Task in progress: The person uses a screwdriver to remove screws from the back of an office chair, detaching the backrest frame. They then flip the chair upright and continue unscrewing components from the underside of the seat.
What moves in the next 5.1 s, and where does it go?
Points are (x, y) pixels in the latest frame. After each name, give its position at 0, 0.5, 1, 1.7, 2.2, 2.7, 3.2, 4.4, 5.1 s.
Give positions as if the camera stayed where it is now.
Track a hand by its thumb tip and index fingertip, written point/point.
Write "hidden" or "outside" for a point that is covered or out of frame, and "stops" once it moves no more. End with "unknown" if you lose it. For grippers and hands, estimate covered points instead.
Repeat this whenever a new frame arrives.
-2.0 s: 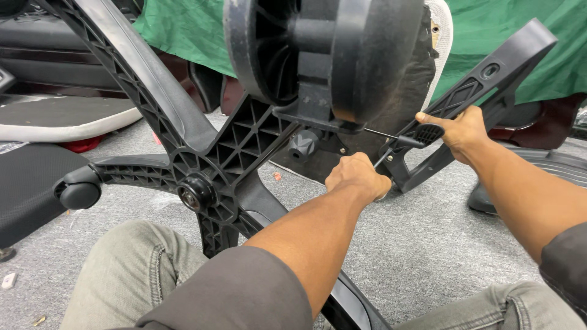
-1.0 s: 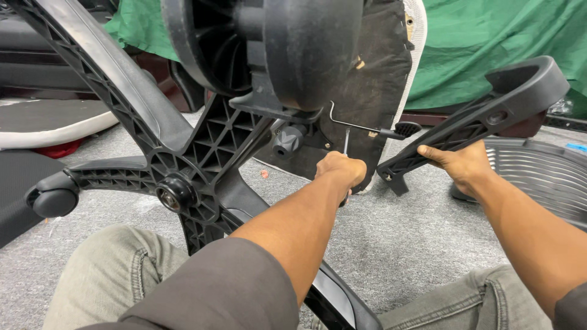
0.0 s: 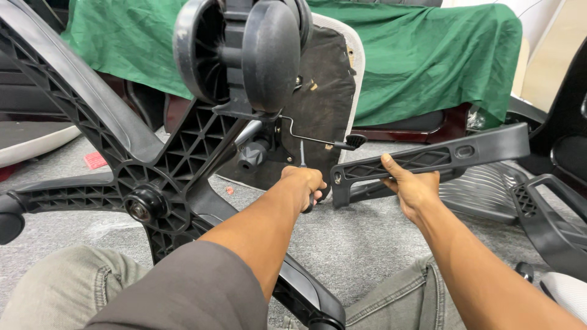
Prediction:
black plastic chair armrest: (427, 165) (424, 172) (435, 191) (453, 213) (459, 211) (449, 199) (445, 187) (443, 188) (432, 209)
black-handled screwdriver: (304, 172) (309, 168) (335, 168) (363, 176) (371, 171) (366, 163) (365, 142) (367, 138) (351, 163)
small metal screw: (338, 179) (337, 173) (359, 174) (388, 187) (395, 194) (412, 187) (485, 215) hidden hidden
left hand: (322, 183)/(320, 185) (333, 169)/(328, 179) (356, 173)/(351, 182) (383, 184)/(375, 195) (390, 180)/(382, 191) (384, 171)/(376, 181) (386, 156)/(372, 164) (383, 156)/(363, 149) (358, 179)/(349, 174)
right hand: (385, 159)/(395, 152) (396, 152)/(404, 150) (422, 169)/(414, 183) (418, 193)/(417, 219) (389, 199)/(391, 189) (403, 193)/(409, 189) (478, 223)/(480, 218) (495, 263)/(489, 272) (533, 224)/(505, 250)

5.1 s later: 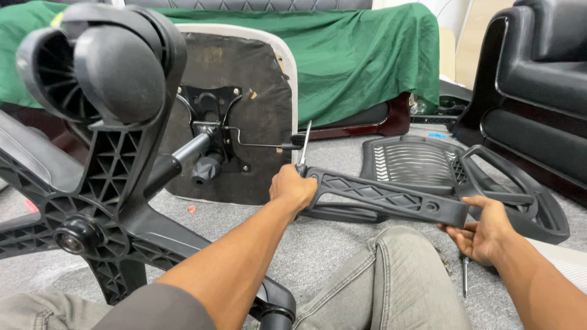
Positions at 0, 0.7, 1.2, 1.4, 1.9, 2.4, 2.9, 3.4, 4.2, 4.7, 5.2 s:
black plastic chair armrest: (381, 198) (369, 211) (392, 218) (417, 203) (450, 179) (495, 172) (476, 175) (476, 178) (470, 176) stops
black-handled screwdriver: (302, 167) (273, 193) (286, 212) (305, 198) (346, 175) (383, 182) (377, 187) (362, 194) (325, 182) (309, 187) (316, 194)
left hand: (309, 181)/(302, 178) (289, 189)/(285, 206) (303, 201)/(297, 220) (322, 191)/(315, 210) (362, 166)/(353, 183) (400, 180)/(386, 188) (395, 187)/(385, 195) (377, 195)/(369, 204) (336, 179)/(334, 188) (320, 182)/(324, 193) (320, 181)/(320, 199)
right hand: (466, 198)/(449, 225) (441, 215)/(433, 234) (472, 220)/(471, 235) (502, 207)/(501, 222) (542, 201)/(530, 217) (547, 192)/(526, 201) (475, 180)/(477, 196) (448, 191)/(455, 206) (368, 179)/(370, 187) (315, 197)/(309, 203) (314, 197)/(310, 207)

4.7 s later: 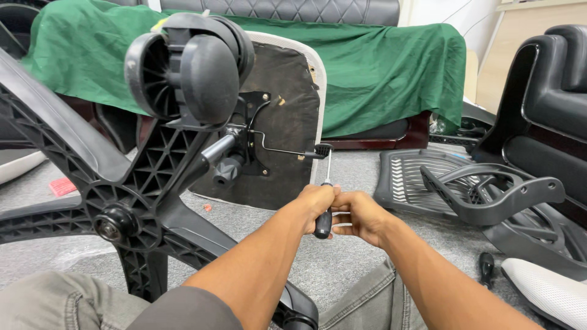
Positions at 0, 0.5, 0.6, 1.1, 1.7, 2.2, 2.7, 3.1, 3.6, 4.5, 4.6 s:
black-handled screwdriver: (327, 191) (333, 198) (342, 196) (392, 191) (441, 230) (446, 266) hidden hidden hidden hidden hidden
left hand: (338, 186)/(340, 197) (339, 185)/(336, 203) (339, 185)/(335, 200) (358, 192)/(352, 205) (371, 215)/(365, 227) (373, 222)/(367, 235) (372, 223)/(366, 235) (367, 214)/(361, 225) (341, 192)/(336, 204) (285, 160)/(281, 170) (277, 164)/(276, 172)
right hand: (332, 200)/(325, 206) (332, 201)/(327, 210) (340, 197)/(336, 208) (388, 195)/(386, 201) (441, 237)/(439, 241) (450, 287)/(454, 291) (445, 293)/(454, 290) (447, 267)/(443, 271) (409, 223)/(409, 225) (309, 205)/(312, 196) (300, 205)/(304, 196)

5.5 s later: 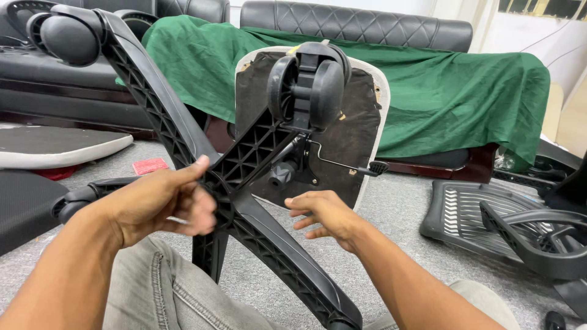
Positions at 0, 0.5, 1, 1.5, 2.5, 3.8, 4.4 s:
office chair seat with wheeled base: (275, 160) (270, 160) (266, 159) (279, 138) (311, 129) (336, 141) (337, 143)
left hand: (201, 161)/(205, 211) (184, 177)/(191, 210) (188, 160)/(211, 185) (212, 103)/(196, 136) (315, 33)/(275, 59) (312, 118)/(311, 85) (318, 139)/(321, 96)
right hand: (288, 202)/(289, 207) (245, 229)/(242, 227) (245, 227)/(241, 214) (249, 172)/(246, 169) (334, 84)/(315, 101) (414, 74)/(403, 88) (415, 98)/(389, 109)

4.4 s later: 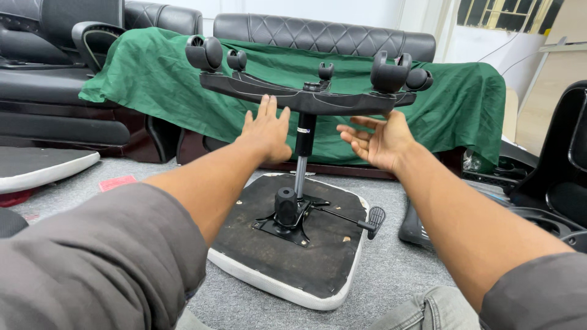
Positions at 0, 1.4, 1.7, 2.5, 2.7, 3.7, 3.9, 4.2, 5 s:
office chair seat with wheeled base: (303, 154) (296, 171) (297, 172) (293, 173) stops
left hand: (282, 150)/(284, 107) (242, 230)/(222, 214) (244, 231)/(213, 210) (243, 252)/(199, 237) (241, 261)/(196, 244) (239, 275)/(194, 262) (254, 268)/(230, 248) (297, 255)/(285, 248) (362, 265)/(358, 264)
right hand: (376, 107)/(352, 118) (329, 250)/(356, 254) (332, 251)/(357, 252) (342, 255)/(356, 257) (340, 261)/(358, 268) (342, 267)/(358, 271) (353, 266)/(365, 268) (386, 257)/(393, 259) (476, 327)/(477, 324)

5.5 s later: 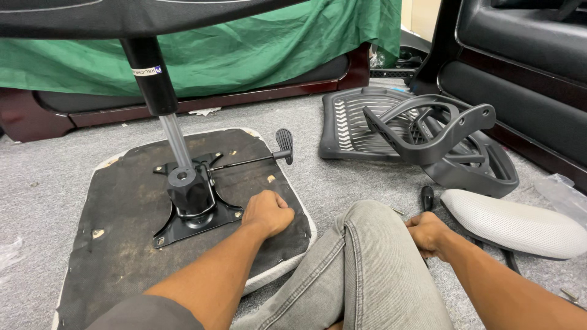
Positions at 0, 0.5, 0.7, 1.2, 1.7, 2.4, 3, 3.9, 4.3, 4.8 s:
black-handled screwdriver: hidden (375, 197) (354, 185) (302, 165) (244, 177) (229, 182) (228, 182) (223, 186) (225, 187) (219, 187)
left hand: (286, 214)/(284, 213) (261, 215)/(258, 207) (246, 224)/(241, 208) (234, 255)/(217, 227) (235, 261)/(219, 227) (234, 269)/(230, 224) stops
right hand: (397, 235)/(400, 236) (386, 203)/(383, 203) (364, 180)/(362, 182) (297, 154)/(302, 137) (239, 169)/(246, 134) (219, 173)/(228, 138) (209, 169)/(243, 140) (193, 174)/(226, 148) (206, 163)/(227, 142) (209, 167)/(206, 147)

